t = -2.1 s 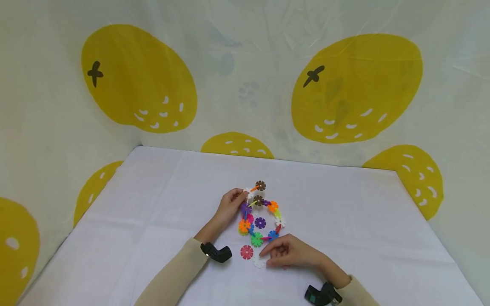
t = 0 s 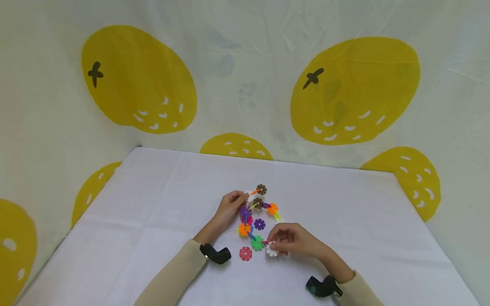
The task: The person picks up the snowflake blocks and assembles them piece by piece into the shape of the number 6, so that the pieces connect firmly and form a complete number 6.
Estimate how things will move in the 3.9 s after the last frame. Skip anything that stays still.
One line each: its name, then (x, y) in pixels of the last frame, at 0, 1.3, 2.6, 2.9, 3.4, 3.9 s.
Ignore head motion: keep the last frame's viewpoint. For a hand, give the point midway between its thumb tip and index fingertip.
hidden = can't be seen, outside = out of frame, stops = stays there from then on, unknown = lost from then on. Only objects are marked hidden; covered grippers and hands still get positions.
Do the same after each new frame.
multicolored snowflake block chain: (259, 220) (259, 228) (261, 236) stops
white snowflake block: (272, 249) (268, 196) (265, 199) (265, 200) (265, 201) (262, 194)
left hand: (252, 198) (254, 197) (259, 205) (259, 205) (260, 206) (256, 200)
right hand: (276, 246) (277, 195) (272, 200) (272, 201) (272, 203) (270, 207)

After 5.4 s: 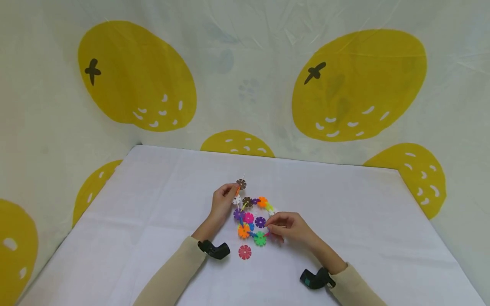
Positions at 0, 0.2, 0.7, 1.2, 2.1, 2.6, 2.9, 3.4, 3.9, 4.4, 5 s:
red snowflake block: (245, 252) (245, 252) (245, 252) (245, 252) (248, 257) (252, 262) (256, 238) (263, 205) (265, 190) (263, 183) (262, 184)
left hand: (243, 186) (244, 187) (244, 187) (243, 187) (246, 188) (246, 189) (248, 190) (248, 190) (252, 191) stops
right hand: (273, 230) (266, 244) (260, 258) (262, 253) (251, 261) (256, 261) (261, 238) (269, 204) (273, 189) (272, 180) (270, 181)

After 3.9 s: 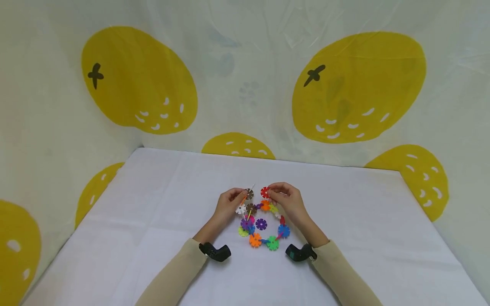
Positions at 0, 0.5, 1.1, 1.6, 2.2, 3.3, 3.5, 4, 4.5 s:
red snowflake block: (266, 192) (264, 184) (263, 186) (262, 188) (262, 186) (254, 180) stops
right hand: (274, 190) (273, 182) (271, 183) (269, 186) (269, 186) (269, 220) (266, 227) (265, 229) (267, 225)

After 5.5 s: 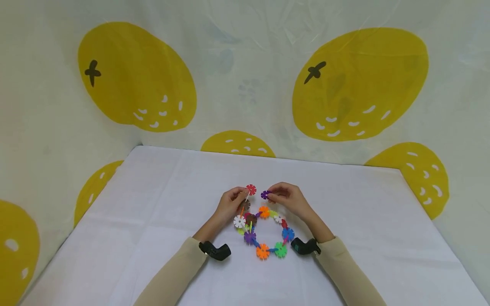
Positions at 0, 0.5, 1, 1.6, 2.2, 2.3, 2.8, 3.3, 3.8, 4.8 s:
multicolored snowflake block chain: (263, 227) (263, 232) (263, 233) (263, 234) (262, 233) (262, 233) (262, 232) (259, 238) stops
white snowflake block: (247, 196) (250, 202) stops
red snowflake block: (251, 190) (254, 195) stops
right hand: (273, 195) (271, 196) (271, 199) (270, 201) (269, 199) (269, 198) (269, 211) (271, 219) (261, 213) (270, 204)

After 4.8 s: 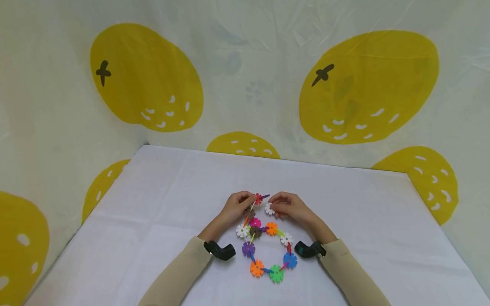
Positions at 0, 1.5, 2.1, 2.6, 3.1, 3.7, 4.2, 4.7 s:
multicolored snowflake block chain: (264, 241) (263, 242) (262, 241) (261, 244) (261, 247) stops
white snowflake block: (253, 206) (253, 209) (250, 210) (247, 215) (244, 219) stops
red snowflake block: (258, 199) (259, 202) (256, 204) (253, 209) (249, 213) stops
purple snowflake block: (266, 196) (266, 200) (263, 201) (259, 205) (255, 208) hidden hidden hidden
white snowflake block: (269, 208) (273, 199) (271, 200) (265, 202) (262, 205) stops
right hand: (275, 206) (280, 196) (277, 197) (275, 201) (270, 205) (262, 222) (259, 224) (264, 220)

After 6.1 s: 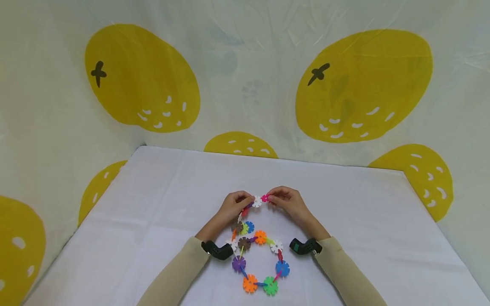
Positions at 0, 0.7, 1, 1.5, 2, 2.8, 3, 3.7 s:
right hand: (273, 197) (273, 199) (273, 200) (271, 203) (274, 200) (273, 207) (273, 207) (270, 204)

